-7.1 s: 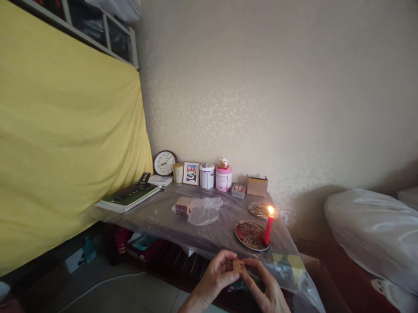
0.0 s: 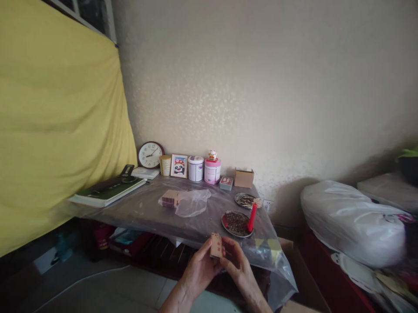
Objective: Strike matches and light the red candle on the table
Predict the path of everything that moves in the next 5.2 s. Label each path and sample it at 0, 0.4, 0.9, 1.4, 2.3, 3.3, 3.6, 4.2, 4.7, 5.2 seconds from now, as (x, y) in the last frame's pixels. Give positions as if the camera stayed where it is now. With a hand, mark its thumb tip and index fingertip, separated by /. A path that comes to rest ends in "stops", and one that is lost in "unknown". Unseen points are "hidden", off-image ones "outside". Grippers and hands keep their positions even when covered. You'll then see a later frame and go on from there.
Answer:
small brown matchbox: (216, 246) (223, 260) (223, 263) (222, 267) (220, 268) (228, 265) (229, 269) (230, 270) (230, 268) (223, 251)
left hand: (212, 241)/(219, 240) (219, 248)/(229, 253) (219, 251)/(229, 255) (220, 253)/(230, 259) (219, 256)/(229, 254) (224, 272)/(229, 247) (226, 286)/(232, 252) (227, 294)/(233, 256) (228, 289)/(232, 252) (221, 261)/(223, 238)
right hand: (222, 256)/(222, 241) (233, 247)/(231, 252) (234, 250)/(232, 250) (232, 256)/(227, 259) (234, 255)/(232, 261) (237, 251)/(237, 251) (237, 251)/(236, 252) (237, 250)/(236, 251) (249, 244)/(247, 245) (233, 257)/(230, 250)

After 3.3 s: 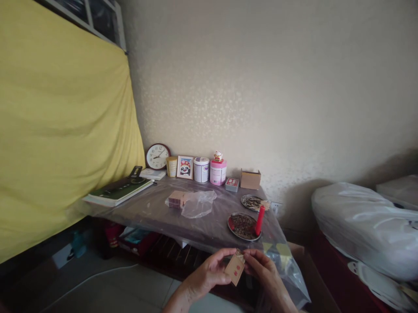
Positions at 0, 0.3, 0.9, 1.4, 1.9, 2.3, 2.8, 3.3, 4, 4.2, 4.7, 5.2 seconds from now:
small brown matchbox: (234, 270) (235, 273) (237, 275) (236, 272) (229, 255) stops
wooden matchstick: (241, 255) (241, 255) (242, 255) (249, 251) hidden hidden hidden hidden hidden hidden hidden hidden
left hand: (230, 276)/(235, 250) (233, 291)/(239, 256) (234, 300)/(240, 260) (235, 294)/(239, 256) (228, 265)/(229, 241) (228, 263)/(228, 242) (228, 264)/(229, 243) (229, 264)/(230, 244) (228, 262)/(229, 243) stops
right hand: (244, 255)/(244, 255) (244, 255)/(243, 256) (244, 255)/(243, 255) (257, 249)/(255, 250) (240, 261)/(237, 253) (235, 267)/(234, 251) (235, 266)/(233, 251) (235, 266)/(235, 253) stops

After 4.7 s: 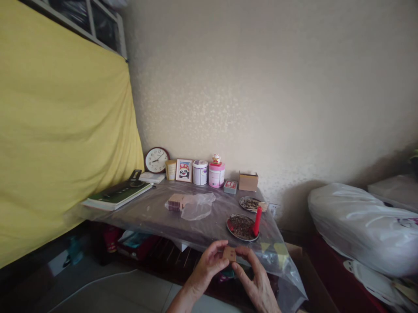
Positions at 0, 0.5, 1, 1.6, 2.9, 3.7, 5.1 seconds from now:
left hand: (227, 260)/(227, 244) (227, 260)/(228, 244) (227, 261)/(229, 245) (228, 262)/(229, 246) (224, 255)/(224, 246) (223, 251)/(225, 245) (226, 257)/(228, 247)
right hand: (235, 265)/(235, 255) (235, 265)/(234, 255) (235, 264)/(235, 254) (236, 265)/(234, 255) (244, 256)/(241, 249) (244, 250)/(241, 247) (240, 256)/(237, 252)

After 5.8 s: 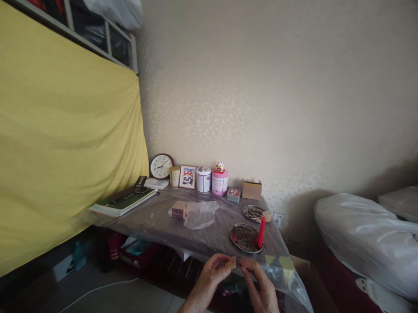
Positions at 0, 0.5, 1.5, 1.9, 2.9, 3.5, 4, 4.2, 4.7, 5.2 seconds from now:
small brown matchbox: (231, 263) (232, 262) (229, 259) (230, 257) (234, 262) (236, 263) (238, 260) (236, 261) (224, 254) (223, 245)
wooden matchstick: (238, 263) (238, 264) (237, 259) (237, 256) (251, 267) (250, 261) (245, 259) (255, 255) (264, 251) (271, 239)
left hand: (229, 269)/(230, 261) (230, 266)/(232, 261) (227, 262)/(229, 255) (226, 259)/(229, 253) (232, 262)/(234, 257) (232, 262)/(235, 258) (232, 261)/(235, 257) (231, 263)/(233, 259) (221, 257)/(220, 253) (221, 245)/(220, 242)
right hand: (245, 271)/(241, 266) (244, 272)/(241, 267) (243, 265)/(239, 262) (244, 263)/(240, 260) (258, 275)/(254, 271) (258, 269)/(256, 267) (254, 270)/(250, 269) (264, 263)/(260, 260) (271, 257)/(267, 254) (278, 245)/(275, 245)

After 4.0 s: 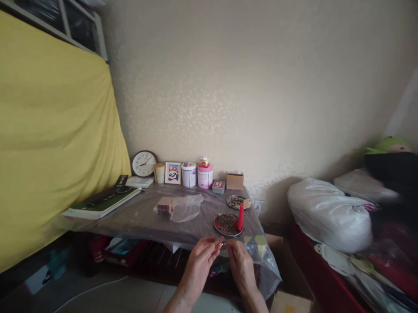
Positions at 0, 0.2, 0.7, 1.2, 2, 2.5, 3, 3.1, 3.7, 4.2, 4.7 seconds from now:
small brown matchbox: (217, 244) (216, 246) (206, 242) (207, 234) (201, 234) stops
wooden matchstick: (225, 243) (234, 239) (241, 234) (247, 224) (250, 214) (249, 210) (248, 206) stops
left hand: (212, 246)/(216, 242) (211, 248)/(214, 244) (203, 244)/(203, 241) (205, 234)/(204, 232) (198, 236)/(199, 234) stops
right hand: (232, 251)/(229, 251) (241, 244)/(238, 243) (246, 238)/(244, 237) (253, 228)/(251, 228) (256, 217)/(255, 217) (255, 210)/(255, 213) stops

